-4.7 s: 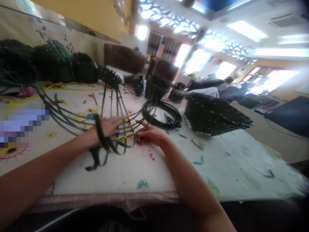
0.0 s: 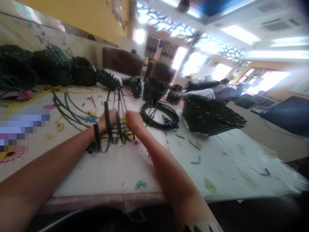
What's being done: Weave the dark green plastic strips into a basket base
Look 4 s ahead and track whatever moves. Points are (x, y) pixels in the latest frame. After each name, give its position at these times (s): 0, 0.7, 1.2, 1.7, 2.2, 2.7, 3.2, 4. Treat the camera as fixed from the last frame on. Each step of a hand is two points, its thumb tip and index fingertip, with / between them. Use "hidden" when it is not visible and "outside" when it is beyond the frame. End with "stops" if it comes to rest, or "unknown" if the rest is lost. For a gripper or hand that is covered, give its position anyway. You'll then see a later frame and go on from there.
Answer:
right hand: (127, 117)/(125, 119) (124, 119)/(123, 120) (122, 121)/(120, 122) (122, 120)/(121, 122) (121, 119)/(119, 121) stops

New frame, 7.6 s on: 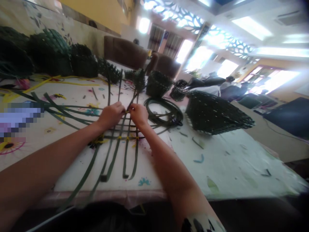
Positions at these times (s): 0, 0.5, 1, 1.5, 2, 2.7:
dark green strip lattice (basket base): (119, 127) (120, 127) (119, 126) (116, 120) (117, 125) (117, 125)
yellow string: (128, 111) (128, 111) (128, 109) (130, 104) (129, 110) (127, 111)
left hand: (123, 112)/(123, 113) (124, 112)/(126, 109) (123, 111)/(125, 108) (115, 108)/(115, 108) (119, 113)/(117, 115) (122, 112)/(122, 110)
right hand: (131, 109)/(128, 111) (131, 111)/(128, 114) (132, 105)/(131, 110) (185, 80)/(175, 81) (126, 115)/(126, 114) (128, 117)/(127, 114)

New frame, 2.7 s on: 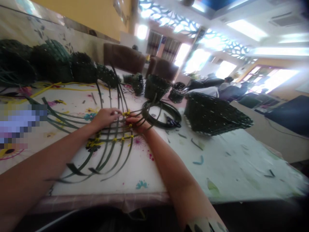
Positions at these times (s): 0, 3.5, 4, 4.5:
dark green strip lattice (basket base): (116, 128) (115, 122) (104, 119) (112, 122)
yellow string: (126, 115) (121, 110) (112, 102) (120, 109)
left hand: (120, 115)/(120, 114) (122, 109)/(119, 109) unknown
right hand: (126, 120)/(125, 117) (119, 111)/(123, 114) (117, 110)/(116, 109) (121, 111)/(122, 114)

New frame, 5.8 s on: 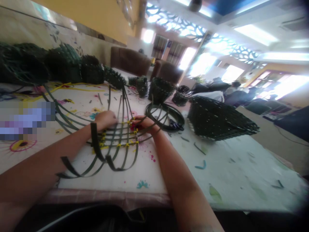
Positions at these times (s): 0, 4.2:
dark green strip lattice (basket base): (117, 135) (126, 121)
yellow string: (127, 124) (113, 90)
left hand: (117, 121)/(113, 124) (111, 66)/(107, 71)
right hand: (130, 123)/(131, 121) (128, 96)/(125, 88)

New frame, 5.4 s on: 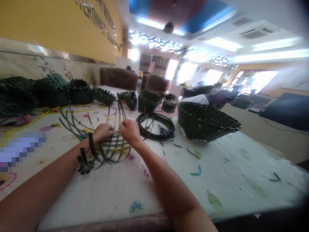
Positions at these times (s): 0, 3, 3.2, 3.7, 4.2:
dark green strip lattice (basket base): (113, 140) (116, 145) (115, 147) stops
yellow string: (117, 133) (108, 156) (107, 158) (105, 159) (106, 154)
right hand: (122, 124)/(120, 129) (119, 138)/(120, 138) stops

